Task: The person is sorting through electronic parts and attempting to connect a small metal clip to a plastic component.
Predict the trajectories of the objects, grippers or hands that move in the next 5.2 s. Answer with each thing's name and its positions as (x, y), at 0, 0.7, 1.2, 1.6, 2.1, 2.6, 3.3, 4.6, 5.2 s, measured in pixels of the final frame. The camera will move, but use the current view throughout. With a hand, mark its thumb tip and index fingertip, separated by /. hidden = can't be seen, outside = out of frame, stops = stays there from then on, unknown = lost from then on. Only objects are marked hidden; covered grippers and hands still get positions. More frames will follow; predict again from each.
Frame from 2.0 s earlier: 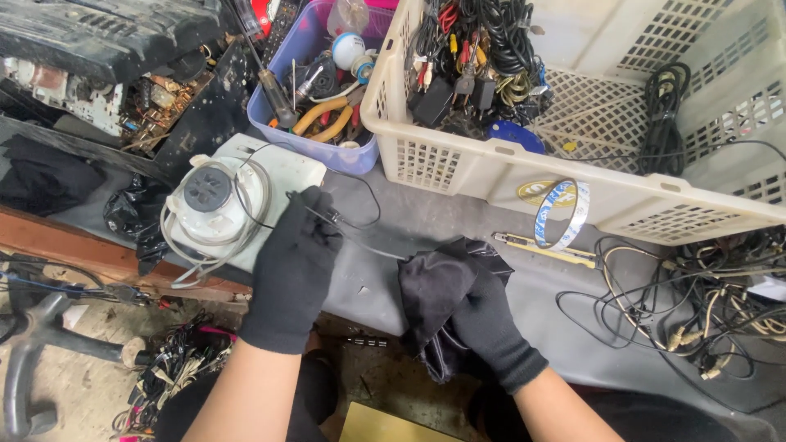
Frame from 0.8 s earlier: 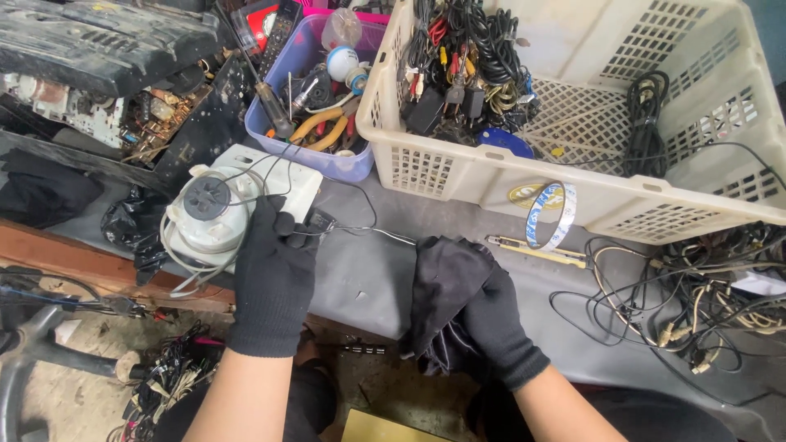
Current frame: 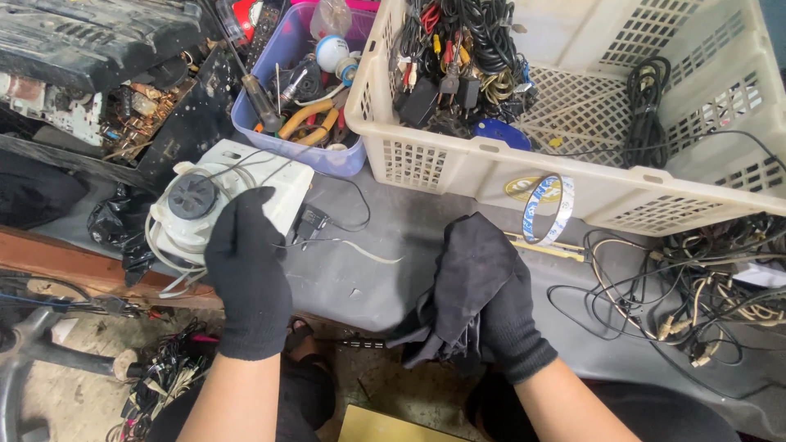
black cloth: (462, 282) (440, 296) (444, 290) (471, 292) (465, 254) (459, 237) stops
black power adapter with thin cable: (317, 223) (357, 222) (363, 219) (364, 232) (359, 231) (349, 235) (431, 244) (436, 252) (451, 262)
left hand: (253, 194)/(268, 190) (424, 267)/(430, 263) (430, 283)/(431, 286) (374, 249)/(377, 240) (359, 239)/(364, 230) (360, 234)/(372, 223) (402, 256)/(403, 226) (438, 277)/(441, 248) (455, 302)/(464, 271)
right hand: (471, 253)/(460, 246) (461, 262)/(452, 256) (455, 257)/(447, 254) (485, 269)/(467, 267) (460, 308)/(467, 311) (448, 312)/(442, 284) (449, 272)/(433, 293) (455, 265)/(441, 266) (471, 256)/(455, 268)

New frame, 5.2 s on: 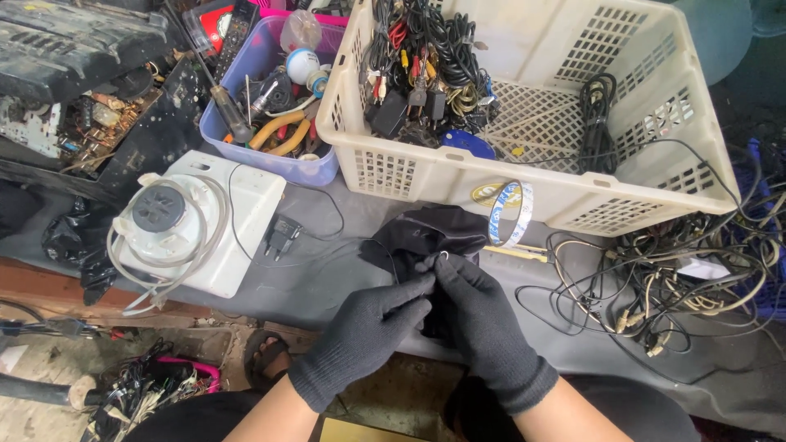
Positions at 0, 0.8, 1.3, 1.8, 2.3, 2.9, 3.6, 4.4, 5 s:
black power adapter with thin cable: (420, 268) (417, 300) (404, 286) (392, 295) (407, 274) (405, 262) (414, 258) (399, 243) (351, 231)
left hand: (426, 306)/(435, 276) (416, 317)/(405, 324) (410, 289)/(390, 315) (399, 276)/(384, 305) (401, 278)/(408, 274) (403, 273)/(401, 259) (413, 277)/(419, 265) (409, 264)/(408, 265) (343, 223)/(349, 236)
right hand: (440, 261)/(425, 274) (439, 256)/(439, 284) (409, 287)/(410, 310) (399, 303)/(392, 307) (419, 271)/(416, 301) (413, 276)/(400, 284) (416, 243)/(401, 244) (398, 215)/(384, 232) (324, 217)/(325, 233)

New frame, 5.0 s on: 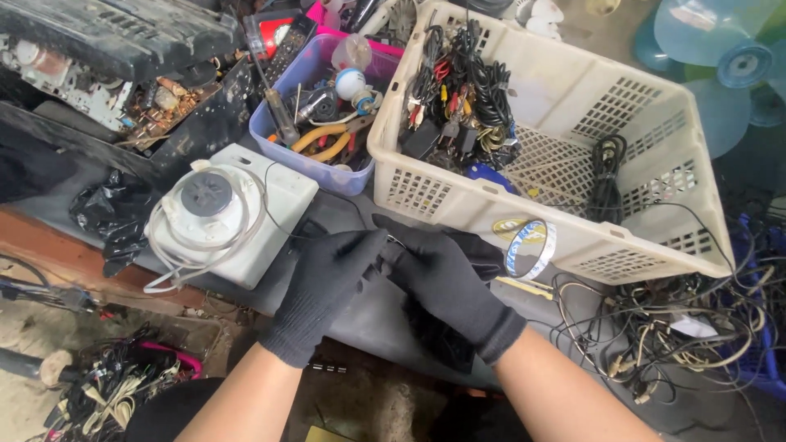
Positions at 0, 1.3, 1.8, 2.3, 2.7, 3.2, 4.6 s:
black power adapter with thin cable: (388, 243) (434, 246) (422, 265) (407, 267) (413, 262) (427, 233) (419, 243)
left hand: (379, 235)/(380, 248) (440, 259)/(438, 213) (432, 289)/(419, 290) (413, 272)/(397, 270) (406, 253)/(398, 247) (400, 238)/(401, 235) (424, 247)/(418, 244)
right hand: (372, 227)/(368, 242) (441, 260)/(425, 270) (430, 257)/(421, 265) (423, 285)/(414, 292) (423, 280)/(410, 280) (419, 241)/(408, 254) (409, 247)/(400, 264)

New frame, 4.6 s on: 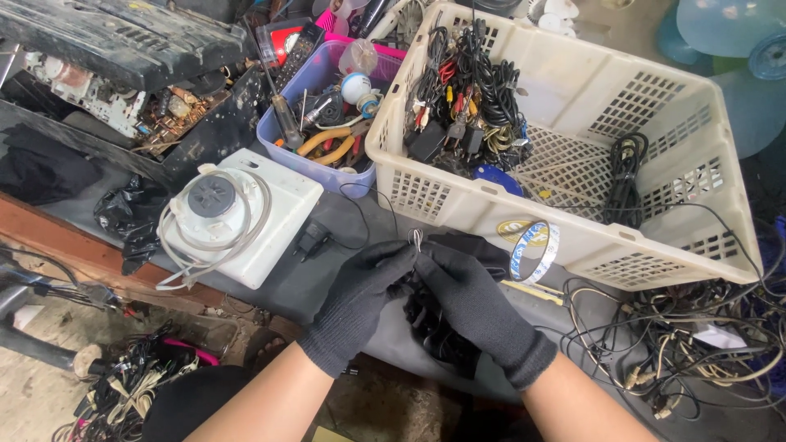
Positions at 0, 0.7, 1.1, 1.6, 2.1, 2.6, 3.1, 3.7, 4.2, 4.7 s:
black power adapter with thin cable: (415, 243) (404, 249) (447, 239) (409, 258) (410, 261) (421, 241) (412, 248) (426, 241) (438, 234) (409, 257)
left hand: (420, 248)/(417, 245) (409, 244)/(414, 244) (448, 278)/(445, 254) (417, 271)/(401, 271) (394, 238)/(390, 231) (417, 251)/(415, 242) (423, 247)/(423, 246) (426, 243)/(427, 241) (427, 278)/(416, 274) (407, 255)/(396, 256)
right hand: (404, 248)/(396, 265) (403, 263)/(398, 261) (440, 239)/(425, 241) (411, 263)/(409, 260) (414, 274)/(407, 275) (418, 246)/(411, 250) (402, 255)/(401, 258) (414, 239)/(404, 249) (439, 232)/(438, 240) (407, 266)/(404, 271)

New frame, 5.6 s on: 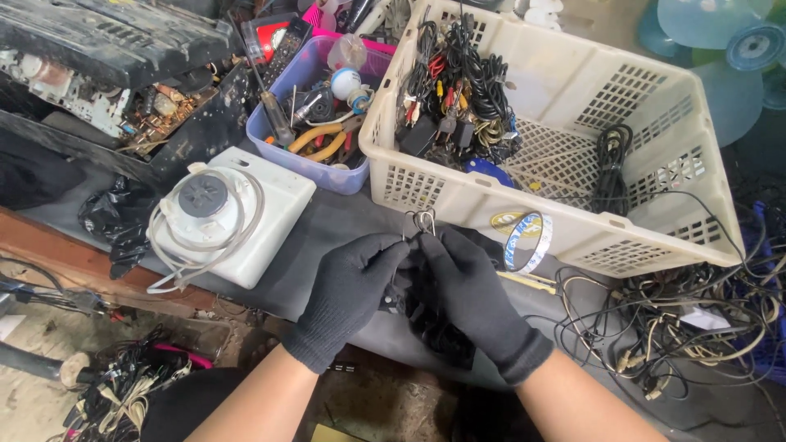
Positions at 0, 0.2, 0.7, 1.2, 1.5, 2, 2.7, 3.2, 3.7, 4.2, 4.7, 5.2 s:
black power adapter with thin cable: (419, 228) (408, 231) (413, 225) (436, 239) (441, 249) (392, 236) (363, 235) (368, 238) (401, 267) (404, 280) (443, 299) (462, 313)
left hand: (405, 242)/(407, 241) (399, 249)/(402, 240) (402, 265)/(407, 226) (428, 272)/(417, 272) (446, 295)/(442, 278) (381, 230)/(373, 257) (358, 217)/(355, 226) (359, 218)/(352, 203) (403, 283)/(415, 250) (398, 299)/(391, 291) (421, 318)/(407, 322) (425, 324)/(463, 314)
right hand: (418, 231)/(418, 254) (412, 239)/(413, 265) (405, 233)/(409, 239) (446, 199)/(430, 219) (465, 186)/(447, 202) (408, 222)/(405, 231) (379, 243)/(375, 265) (388, 254)/(387, 267) (402, 287)/(398, 273) (405, 276)/(400, 268) (433, 321)/(430, 269) (491, 323)/(468, 310)

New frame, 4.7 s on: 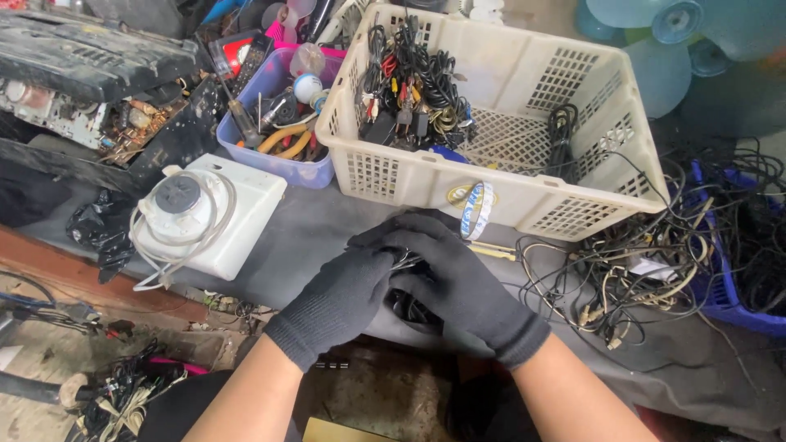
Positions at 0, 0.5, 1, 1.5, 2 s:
black power adapter with thin cable: (400, 260) (414, 267) (432, 260) (457, 236) (443, 178)
left hand: (387, 285)/(375, 290) (386, 285)/(419, 273) (424, 268)/(413, 260) (445, 242)/(429, 237) (440, 192)/(433, 180)
right hand: (386, 274)/(377, 227) (432, 267)/(413, 260) (457, 257)/(440, 241) (475, 236)/(463, 228) (496, 194)/(495, 197)

